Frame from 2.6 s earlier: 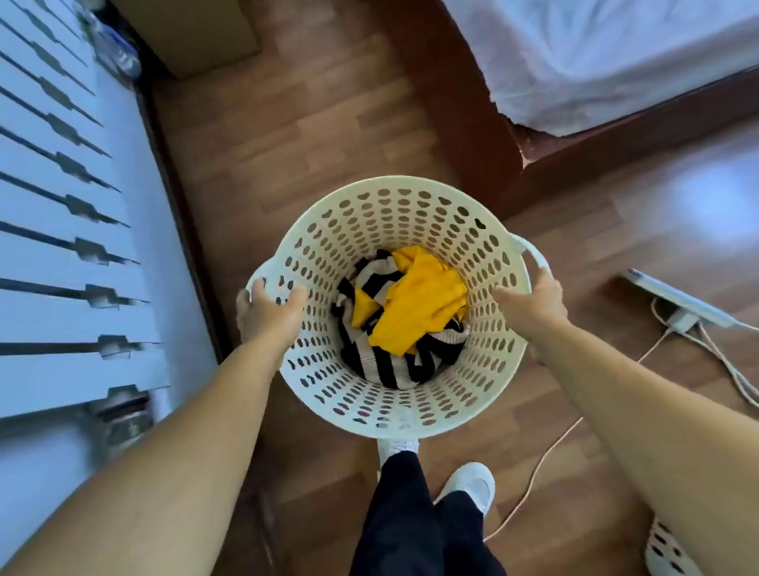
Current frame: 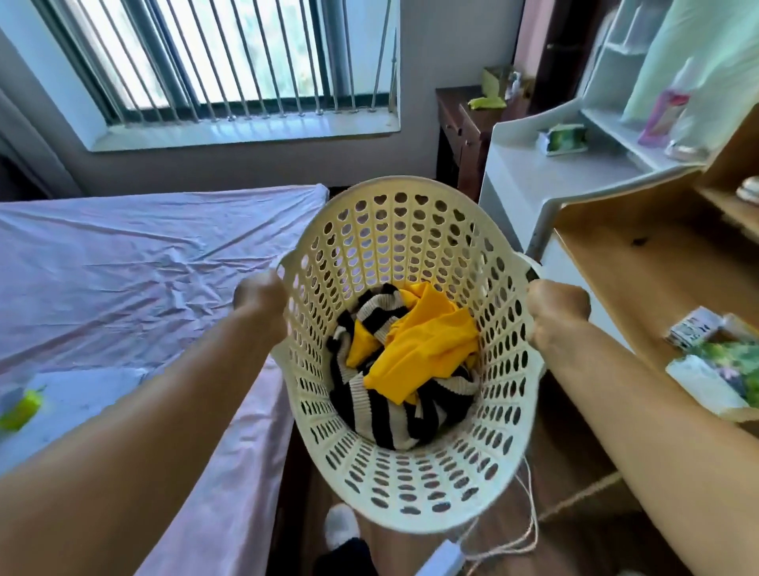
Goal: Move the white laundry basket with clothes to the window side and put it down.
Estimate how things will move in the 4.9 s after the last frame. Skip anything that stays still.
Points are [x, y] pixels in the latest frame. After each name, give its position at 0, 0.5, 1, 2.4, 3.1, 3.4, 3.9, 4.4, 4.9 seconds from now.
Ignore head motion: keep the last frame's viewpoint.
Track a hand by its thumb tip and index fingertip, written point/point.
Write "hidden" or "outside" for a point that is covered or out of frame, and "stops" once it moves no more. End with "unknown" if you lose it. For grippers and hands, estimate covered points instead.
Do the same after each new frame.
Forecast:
white perforated round laundry basket: hidden hidden [364, 155] [328, 78] [255, 74] [222, 73] [156, 85] [107, 91] [78, 110]

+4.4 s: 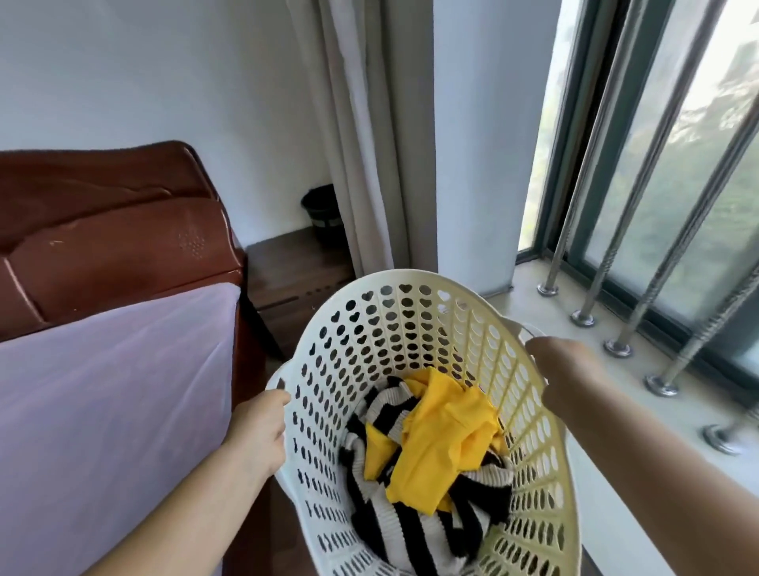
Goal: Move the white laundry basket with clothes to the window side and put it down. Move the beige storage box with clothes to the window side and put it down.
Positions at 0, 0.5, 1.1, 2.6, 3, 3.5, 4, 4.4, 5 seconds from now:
white perforated round laundry basket: [427, 442] [394, 344] [374, 342] [378, 359] [378, 359] hidden hidden hidden hidden
left hand: [289, 405]/[294, 401] [307, 311]/[312, 315] [316, 326]/[318, 323] [349, 250]/[349, 250] [398, 194]/[398, 194] outside unknown
right hand: [533, 346]/[536, 346] [456, 280]/[455, 278] [417, 300]/[416, 301] [384, 238]/[391, 240] [441, 174]/[449, 178] outside unknown

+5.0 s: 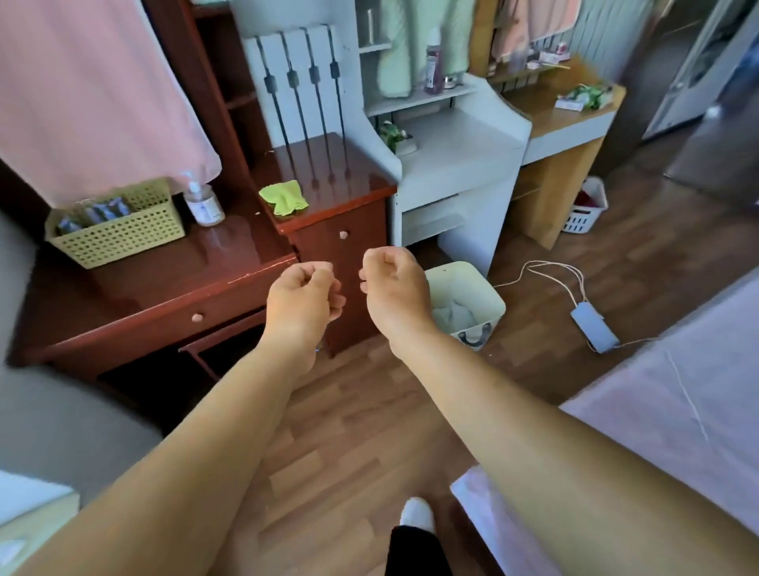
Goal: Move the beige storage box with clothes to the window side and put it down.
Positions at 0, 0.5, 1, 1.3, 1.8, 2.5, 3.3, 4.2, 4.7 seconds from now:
beige square storage box with gray clothes: [460, 306] [460, 306] [460, 306] [460, 306] [460, 306] [455, 307] [462, 324] [338, 334] [269, 407]
left hand: [322, 266]/[332, 266] [400, 185]/[405, 186] [450, 165]/[453, 162] [462, 183]/[467, 181] [457, 228]/[463, 227] [432, 297]/[413, 300] [413, 320]/[416, 323] [286, 382]/[297, 382] [252, 518]/[265, 509]
right hand: [369, 248]/[364, 253] [433, 176]/[429, 182] [471, 151]/[468, 157] [491, 160]/[488, 162] [492, 207]/[491, 212] [478, 286]/[487, 282] [491, 281]/[491, 283] [354, 253]/[349, 257] [232, 297]/[228, 306]

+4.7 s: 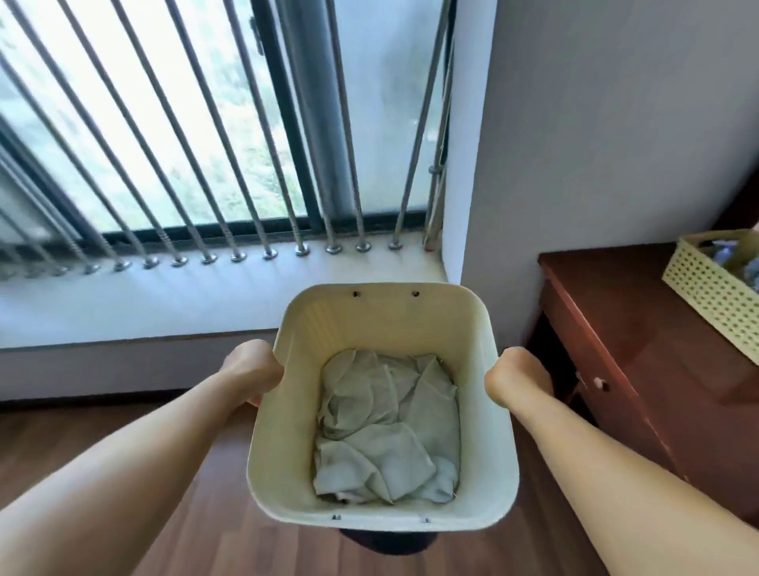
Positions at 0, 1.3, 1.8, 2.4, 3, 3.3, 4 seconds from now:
beige square storage box with gray clothes: [385, 410] outside outside outside outside outside outside
left hand: [268, 370]/[276, 383] outside outside outside outside outside outside
right hand: [509, 375]/[505, 374] [50, 269]/[46, 274] outside outside outside outside outside

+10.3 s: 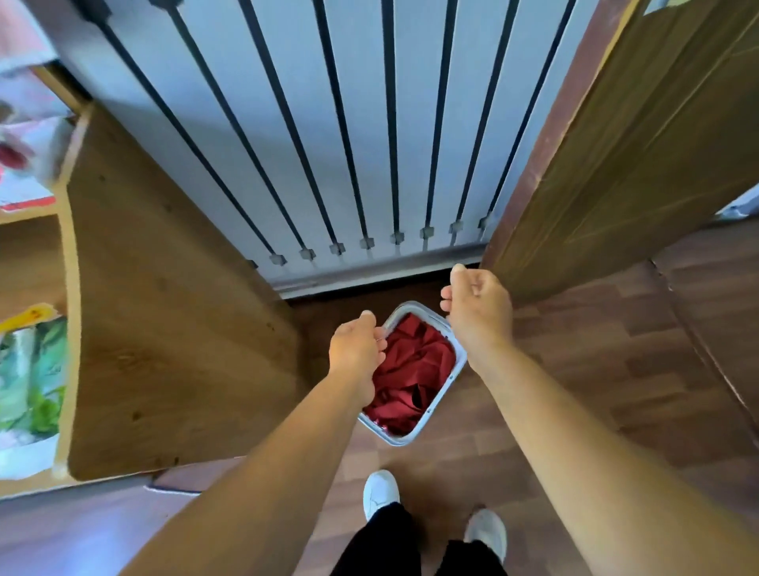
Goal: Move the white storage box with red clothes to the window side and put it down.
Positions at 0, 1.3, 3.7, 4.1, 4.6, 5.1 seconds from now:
white storage box with red clothes: [409, 373] [415, 380] outside outside outside hidden
left hand: [367, 313]/[382, 329] [355, 409]/[341, 415] unknown
right hand: [457, 264]/[449, 273] [429, 328]/[434, 316] outside outside unknown

